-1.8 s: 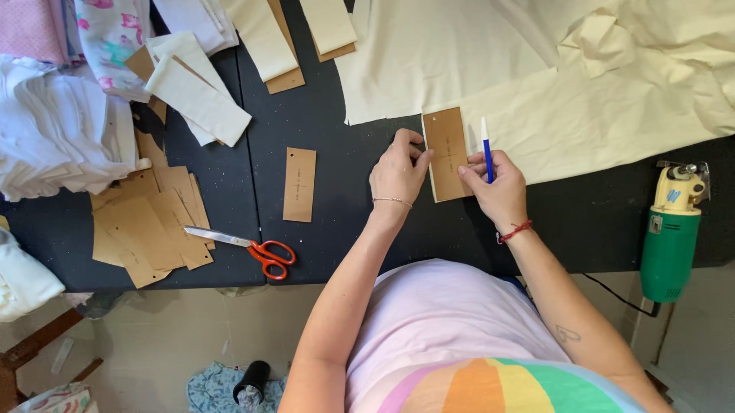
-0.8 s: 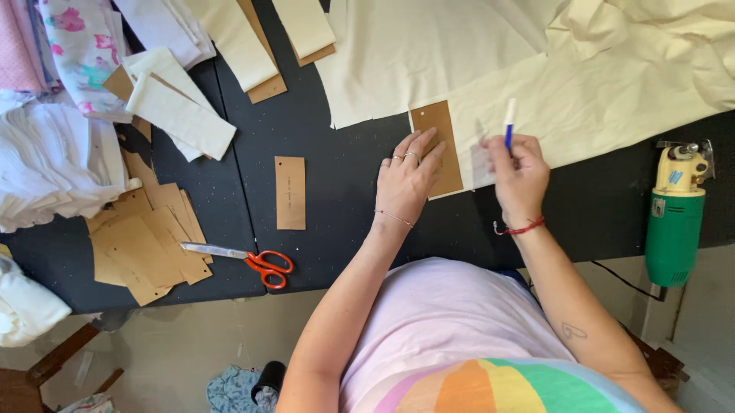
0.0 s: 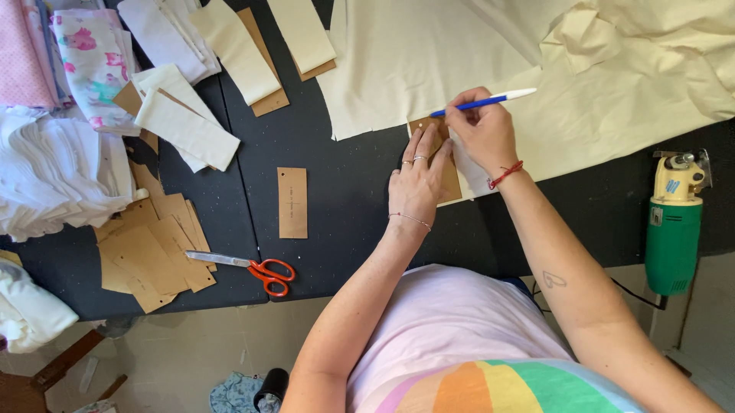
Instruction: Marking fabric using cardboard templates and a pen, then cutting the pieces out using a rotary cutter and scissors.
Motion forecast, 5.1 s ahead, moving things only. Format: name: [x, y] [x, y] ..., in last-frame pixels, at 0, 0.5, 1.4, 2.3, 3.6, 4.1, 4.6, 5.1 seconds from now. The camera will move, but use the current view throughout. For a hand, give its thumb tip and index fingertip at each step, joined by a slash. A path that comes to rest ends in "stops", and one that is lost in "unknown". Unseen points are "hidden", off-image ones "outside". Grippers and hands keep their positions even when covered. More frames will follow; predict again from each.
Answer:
blue pen with white cap: [482, 103] [479, 152] [537, 230] stops
green electric rotary cutter: [675, 224] [675, 224] [675, 224] [499, 263] [474, 190] [504, 149] [518, 97] [481, 98]
wide rectangular cardboard template: [438, 161] [438, 159] [431, 151] [316, 185] stops
left hand: [442, 196]/[447, 144] [441, 196]/[440, 134] [416, 195]/[443, 194] [439, 223]/[446, 205] [436, 223]/[440, 208] [431, 221]/[437, 203] [423, 222]/[432, 209] [424, 223]/[431, 209]
right hand: [450, 110]/[454, 105] [464, 138]/[463, 134] [638, 233]/[701, 221] [474, 280]/[501, 257] [439, 206]/[471, 186] [496, 176]/[500, 143] [529, 128]/[511, 91] [493, 130]/[476, 94]

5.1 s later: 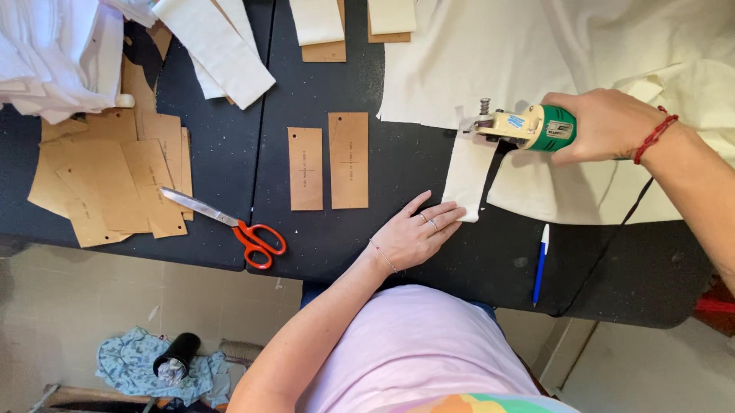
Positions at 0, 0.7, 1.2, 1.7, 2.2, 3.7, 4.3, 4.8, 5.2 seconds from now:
green electric rotary cutter: [549, 128] [560, 188] [557, 207] stops
red-handled scissors: [235, 224] [235, 224] [235, 224] [242, 227] [271, 303] [315, 260] [470, 236] [623, 267] [611, 265]
wide rectangular cardboard template: [348, 161] [348, 161] [348, 161] [348, 161] [348, 161] [348, 161] [348, 161] [348, 161] [361, 153]
small cut cream fabric strip: [469, 176] [461, 200] [360, 241] [148, 272] [173, 208] [250, 223] [342, 173] [361, 172] [374, 178]
left hand: [450, 232]/[463, 221] [460, 218]/[440, 190] [358, 244]/[357, 209] [147, 265]/[140, 232] [168, 210]/[171, 195] [273, 223]/[245, 180] [359, 189]/[334, 173] [364, 197]/[338, 174] [362, 191]/[343, 162]
right hand: [552, 163]/[542, 122] [534, 205]/[583, 186] [481, 211]/[499, 197] [271, 258]/[257, 227] [295, 347]/[294, 322] [329, 327]/[319, 275] [454, 266]/[455, 251] [599, 286]/[614, 281] [593, 253]/[616, 240]

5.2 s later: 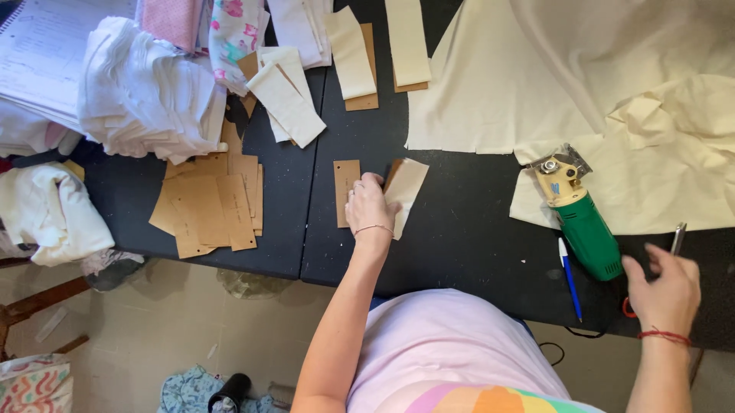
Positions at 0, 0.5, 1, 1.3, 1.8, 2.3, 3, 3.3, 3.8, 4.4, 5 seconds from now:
blue pen with white cap: [570, 279] [570, 279] [570, 279] [570, 279] [570, 279] [550, 251] [542, 236] [522, 210] [558, 189] [550, 191] [557, 190]
green electric rotary cutter: [578, 213] [570, 197] [715, 305] [707, 308] [688, 320] stops
large cream fabric sheet: [586, 103] [586, 103] [639, 128] [634, 129] [608, 145] stops
wide rectangular cardboard template: [393, 174] [251, 74] stops
medium rectangular cardboard template: [235, 212] [235, 212] [235, 212] [235, 212] [235, 212] [235, 212] [260, 193] [490, 212] [534, 189] [529, 189] [533, 199]
small cut cream fabric strip: [404, 195] [283, 86] [276, 93] stops
left hand: [395, 208]/[378, 184] [276, 99]/[254, 99] [508, 225]/[519, 217] [524, 216]/[524, 218] [531, 216]/[525, 158] [249, 219]/[221, 220] [250, 200]/[249, 200] [473, 216]/[469, 213] [465, 207]/[463, 204] [465, 208]/[464, 206] [260, 202]/[233, 200]
right hand: [628, 261]/[651, 246] [548, 208]/[584, 182] [686, 286]/outside [679, 289]/[725, 298] [592, 255]/[606, 259] [544, 241]/[553, 242] [537, 234]/[541, 225] [493, 222]/[507, 215] [536, 195]/[548, 189] [531, 195]/[545, 183] [538, 193]/[548, 183]

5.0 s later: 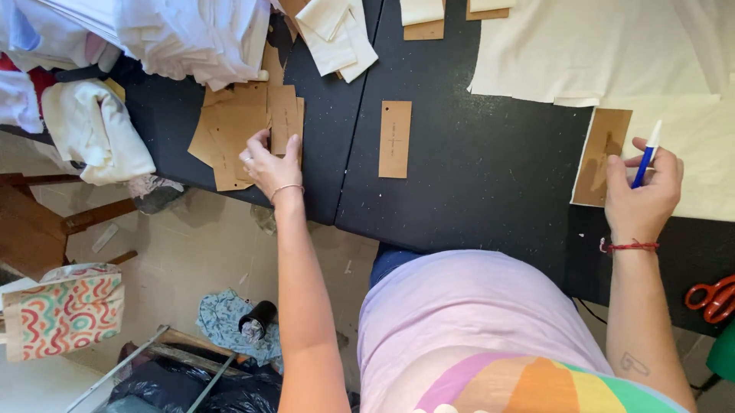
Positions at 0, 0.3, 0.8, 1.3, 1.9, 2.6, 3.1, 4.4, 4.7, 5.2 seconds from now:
blue pen with white cap: [645, 157] [635, 157] [655, 178] [712, 209] [659, 152] [649, 146] [555, 159] [523, 174] [508, 170] [663, 168]
short rectangular cardboard template: [283, 118] [299, 122] [303, 126] [310, 115] [610, 152] [609, 148] [513, 169] [409, 155] stops
small stack of rectangular cardboard templates: [295, 132] [306, 142] [310, 144] [313, 139] stops
long taped cardboard template: hidden hidden hidden hidden hidden hidden hidden [258, 130] [382, 141] [609, 160]
left hand: [297, 139]/[270, 134] [311, 150]/[279, 142] [309, 145]/[281, 136] [300, 136]/[289, 140] [591, 165]/[590, 154] [589, 160]/[609, 149] [498, 154]/[493, 131] [273, 159]/[248, 149] [359, 162]/[395, 150] [527, 183]/[527, 173]
right hand: [617, 159]/[634, 148] [606, 160]/[620, 153] [629, 181]/[643, 168] [700, 186]/[692, 174] [622, 152]/[641, 149] [614, 147]/[630, 145] [526, 160]/[535, 154] [502, 183]/[504, 172] [483, 176]/[483, 167] [633, 168]/[641, 161]

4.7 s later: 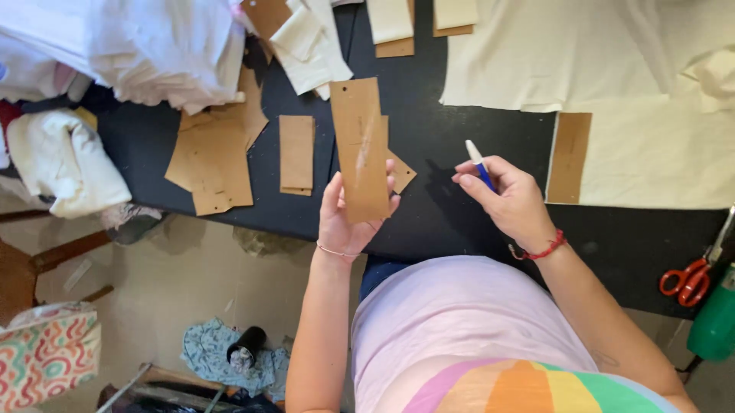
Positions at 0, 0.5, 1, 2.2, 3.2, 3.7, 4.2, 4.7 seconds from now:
blue pen with white cap: [482, 169] [627, 157] [620, 168] [724, 157] [664, 142] [631, 254] [640, 252] [640, 252]
green electric rotary cutter: [715, 315] [715, 315] [715, 315] [715, 315] [715, 315] [715, 315] [715, 315] [730, 288]
long taped cardboard template: [361, 149] [564, 157] [566, 167] [559, 167] [556, 168] [558, 167] [565, 179] [444, 171]
left hand: [340, 171]/[374, 157] [502, 181]/[501, 172] [584, 166]/[590, 156] [561, 183]/[575, 156] [557, 193]/[586, 132] [561, 196]/[588, 133] [560, 150]/[611, 123] [535, 150]/[533, 135]
right hand: [459, 176]/[458, 168] [595, 160]/[602, 153] [592, 171]/[596, 165] [699, 143]/[689, 148] [640, 128]/[640, 119] [608, 239]/[611, 227] [686, 282]/[696, 292] [705, 291]/outside

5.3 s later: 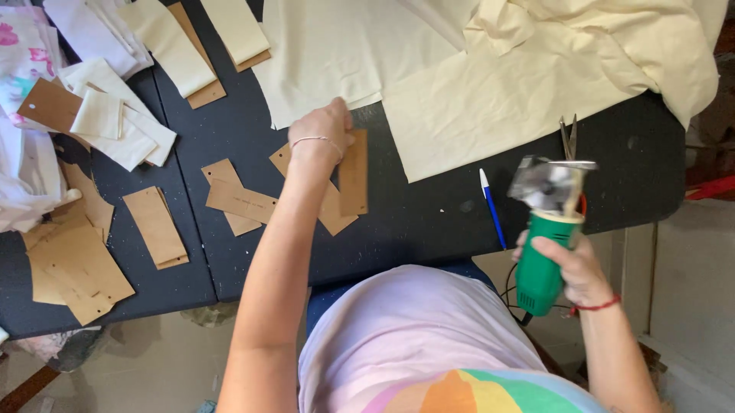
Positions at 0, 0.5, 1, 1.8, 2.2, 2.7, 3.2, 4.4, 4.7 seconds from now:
green electric rotary cutter: [550, 233] [478, 224] [474, 213] [449, 140] [488, 120] [480, 62] [450, 65] [638, 193] [642, 201]
red-handled scissors: [571, 155] [571, 155] [571, 155] [571, 155] [571, 155] [571, 155] [571, 155] [571, 155] [574, 175]
medium rectangular cardboard template: [354, 172] [331, 179] stops
small cut cream fabric strip: hidden hidden hidden hidden [409, 131] [409, 134] [410, 137] [439, 194] [443, 213]
left hand: [344, 136]/[345, 127] [423, 200]/[426, 172] [421, 200]/[425, 174] [419, 198]/[422, 172] [419, 198]/[421, 173] [416, 196]/[420, 177] [413, 195]/[418, 180] [427, 189]/[438, 188] [443, 225]/[427, 219]
right hand: [534, 242]/[528, 237] [448, 232]/[478, 216] [442, 222]/[472, 206] [412, 152]/[444, 138] [482, 139]/[483, 107] [492, 91]/[471, 52] [461, 90]/[448, 67] [608, 196]/[668, 182] [548, 204]/[576, 185]

